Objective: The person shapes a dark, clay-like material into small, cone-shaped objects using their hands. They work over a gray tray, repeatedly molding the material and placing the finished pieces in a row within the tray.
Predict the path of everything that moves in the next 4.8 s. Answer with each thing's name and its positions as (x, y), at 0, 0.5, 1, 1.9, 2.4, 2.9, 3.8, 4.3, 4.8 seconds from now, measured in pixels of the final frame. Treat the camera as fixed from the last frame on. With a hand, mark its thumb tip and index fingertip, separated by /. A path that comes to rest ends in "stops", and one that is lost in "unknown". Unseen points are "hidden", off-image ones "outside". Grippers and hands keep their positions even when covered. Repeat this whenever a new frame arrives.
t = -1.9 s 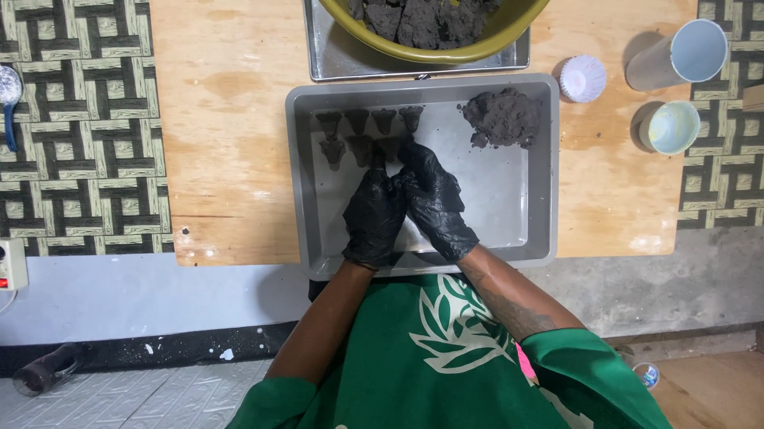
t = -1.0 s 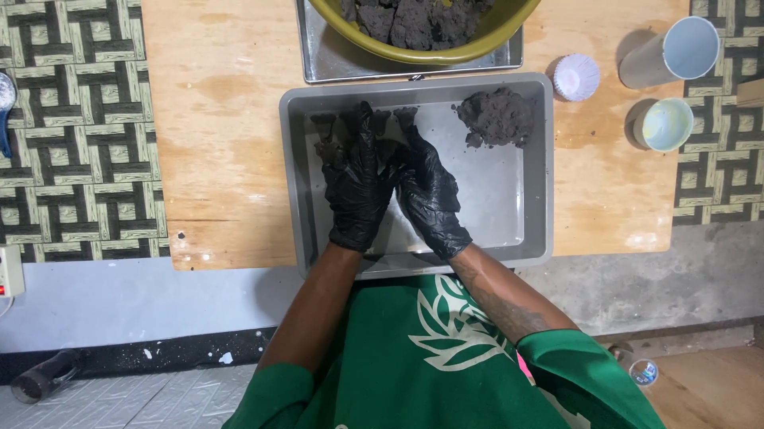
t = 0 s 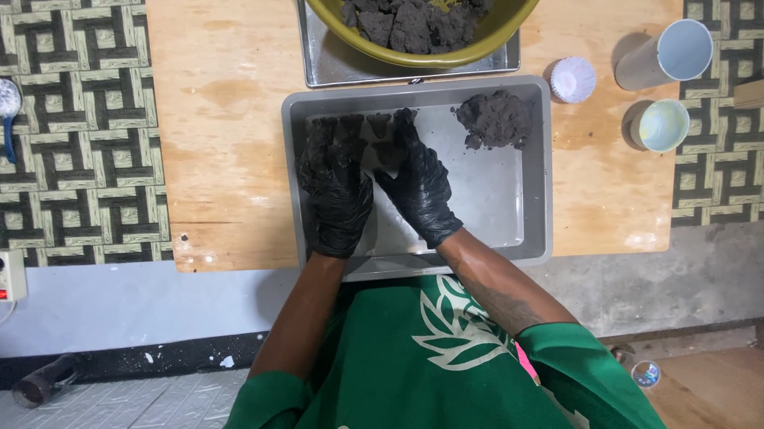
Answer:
left hand: (370, 141)/(339, 121) (359, 162)/(362, 140) (361, 166)/(363, 144) (381, 142)/(347, 123) (393, 148)/(351, 124) (389, 154)/(372, 127) (364, 170)/(364, 146) (387, 158)/(382, 131) (396, 159)/(383, 136)
right hand: (372, 173)/(400, 127) (363, 161)/(385, 125) (368, 156)/(389, 121) (376, 159)/(417, 107) (377, 159)/(419, 105) (375, 162)/(411, 112) (361, 158)/(386, 121) (373, 156)/(396, 110) (379, 153)/(393, 127)

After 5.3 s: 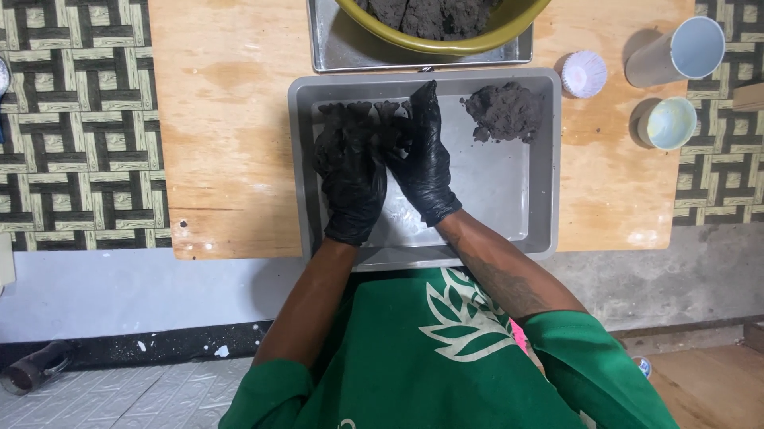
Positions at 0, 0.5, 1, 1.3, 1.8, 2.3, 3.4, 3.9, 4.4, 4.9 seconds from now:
small metal cookie cutter: (386, 138) hidden hidden hidden (386, 138) hidden hidden (387, 138) (388, 137) (411, 148)
cone-shaped dark clay piece: (386, 138) hidden hidden hidden (387, 138) hidden hidden (387, 137) (389, 137) (391, 160)
left hand: (383, 133)/(360, 113) (402, 141)/(388, 124) (416, 150)/(388, 126) (382, 138)/(368, 119) (352, 136)/(347, 115) (399, 146)/(376, 115) (416, 136)/(365, 109) (347, 141)/(345, 120) (344, 141)/(346, 119) (387, 181)/(387, 184)
right hand: (373, 140)/(398, 108) (384, 134)/(409, 97) (397, 137)/(416, 102) (384, 143)/(404, 98) (381, 144)/(423, 92) (387, 142)/(424, 92) (383, 140)/(410, 99) (378, 137)/(420, 93) (381, 139)/(425, 92) (444, 124)/(506, 103)

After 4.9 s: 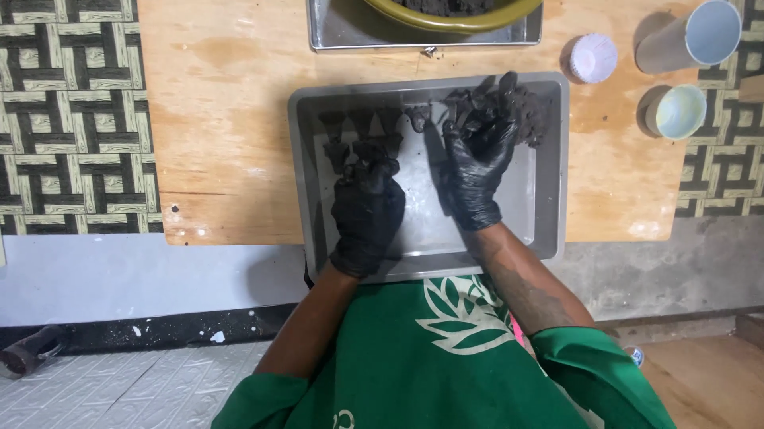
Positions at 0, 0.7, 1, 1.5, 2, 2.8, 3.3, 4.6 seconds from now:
small metal cookie cutter: (414, 133) (449, 151) (405, 183) (404, 187) (404, 190) (405, 193) (421, 184) (432, 120)
cone-shaped dark clay piece: (390, 145) (394, 144) (394, 144) (395, 145) (394, 147) (395, 146) (389, 118) (389, 118)
left hand: (386, 168)/(386, 170) (422, 188)/(388, 163) (415, 194)/(383, 155) (409, 203)/(389, 160) (407, 192)/(375, 157) (414, 191)/(392, 152) (405, 216)/(387, 176) (368, 185)/(352, 178)
right hand: (446, 108)/(512, 87) (441, 155)/(481, 122) (401, 194)/(402, 150) (395, 196)/(397, 153) (402, 196)/(396, 158) (399, 200)/(395, 155) (414, 206)/(423, 150) (431, 128)/(437, 90)

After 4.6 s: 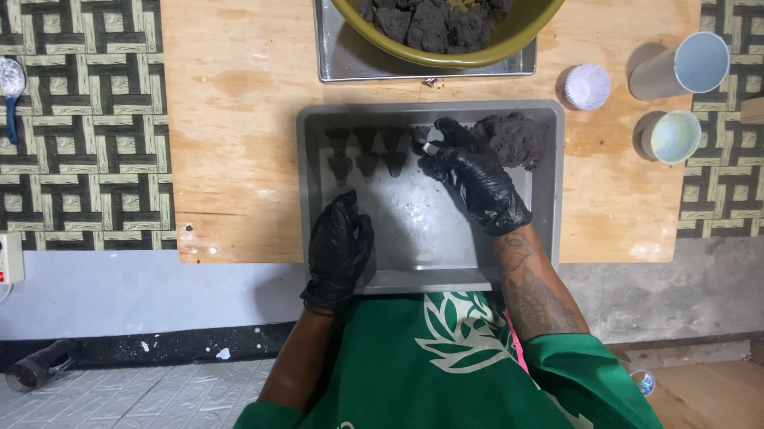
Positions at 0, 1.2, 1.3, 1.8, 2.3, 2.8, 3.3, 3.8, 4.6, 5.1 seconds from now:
small metal cookie cutter: (430, 149) (414, 136) (420, 142) (450, 176) (450, 176) (438, 179) stops
gray plastic tray: (430, 197) (428, 176) stops
left hand: (371, 207)/(356, 200) (375, 192)/(365, 199) (383, 198)/(367, 201) (401, 211)/(391, 193) (430, 198)/(427, 160) (430, 201)/(425, 180) (434, 201)/(434, 180) stops
right hand: (431, 154)/(436, 119) (411, 137)/(423, 95) (409, 163)/(443, 109) (425, 207)/(444, 143) (461, 190)/(463, 159) (440, 198)/(458, 158) (476, 172)/(503, 129) (477, 167)/(504, 126) (485, 163)/(496, 147) (507, 164)/(509, 144)

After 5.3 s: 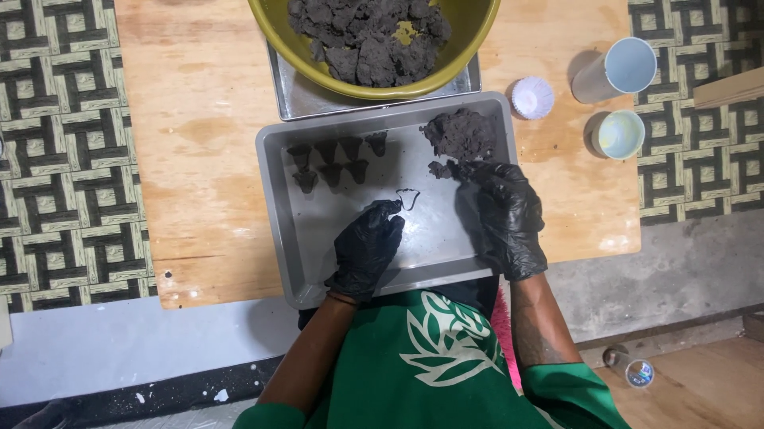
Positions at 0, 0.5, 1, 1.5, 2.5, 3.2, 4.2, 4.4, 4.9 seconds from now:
small lump of dark clay: (441, 170) (441, 170) (441, 171) (441, 190) hidden (437, 165) (465, 175) (459, 184) (461, 191)
right hand: (468, 185)/(467, 170) (452, 172)/(458, 166) (424, 182)/(432, 163) (441, 196)/(437, 187) (437, 187)/(441, 161) (416, 172)/(428, 161) (464, 165)/(464, 154) (455, 168)/(455, 159) (466, 166)/(458, 160)

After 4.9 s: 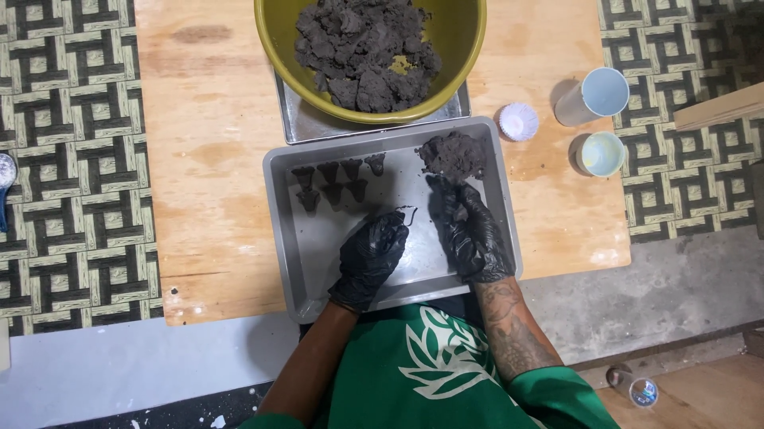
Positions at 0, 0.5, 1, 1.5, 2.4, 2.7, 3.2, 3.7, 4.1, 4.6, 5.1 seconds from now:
left hand: (404, 231)/(398, 217) (412, 232)/(400, 217) (403, 226)/(391, 212) (410, 230)/(399, 219) (409, 232)/(401, 219) (409, 232)/(398, 218) (411, 231)/(399, 220) (408, 233)/(401, 221) (403, 236)/(402, 230) (409, 233)/(400, 220) (402, 222)/(381, 212)
right hand: (459, 183)/(451, 177) (461, 182)/(453, 169) (483, 183)/(454, 176) (484, 179)/(432, 177) (487, 178)/(473, 218) (461, 171)/(442, 167) (474, 169)/(474, 215) (471, 180)/(457, 183) (469, 174)/(461, 195) (467, 180)/(452, 176) (472, 168)/(462, 160)

